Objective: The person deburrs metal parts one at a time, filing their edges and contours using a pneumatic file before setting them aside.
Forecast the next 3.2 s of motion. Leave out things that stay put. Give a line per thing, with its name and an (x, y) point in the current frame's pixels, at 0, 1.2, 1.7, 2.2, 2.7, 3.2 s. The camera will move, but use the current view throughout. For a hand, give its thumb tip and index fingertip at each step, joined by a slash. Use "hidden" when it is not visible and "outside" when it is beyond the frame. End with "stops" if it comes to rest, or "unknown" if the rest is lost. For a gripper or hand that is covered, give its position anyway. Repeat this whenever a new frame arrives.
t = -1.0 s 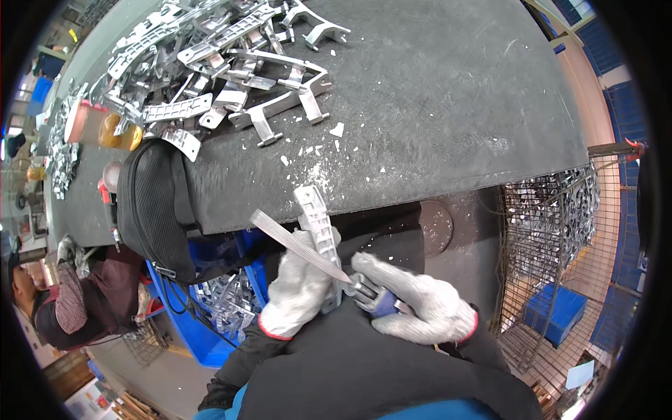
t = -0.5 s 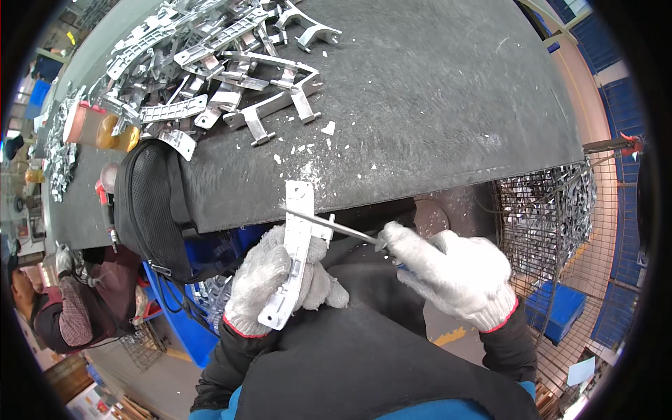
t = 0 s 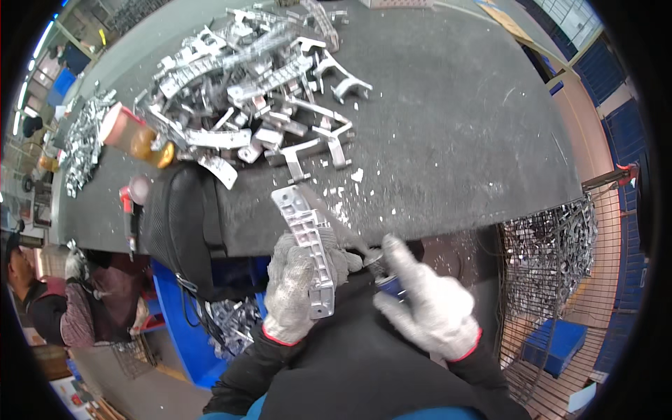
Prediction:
curved silver metal bracket: (310, 248) (313, 227) (337, 272) (265, 224) (312, 231) (336, 298)
blue pneumatic file: (378, 265) (384, 296) (380, 313) (365, 289) (396, 307) (395, 315)
left hand: (299, 254)/(326, 238) (264, 203)/(317, 216) (341, 278)/(336, 279) (261, 227)/(276, 219) (287, 205)/(318, 228) (347, 270)/(342, 296)
right hand: (385, 307)/(391, 241) (396, 327)/(393, 262) (391, 333)/(378, 296) (379, 323)/(370, 265) (406, 335)/(399, 282) (421, 334)/(401, 289)

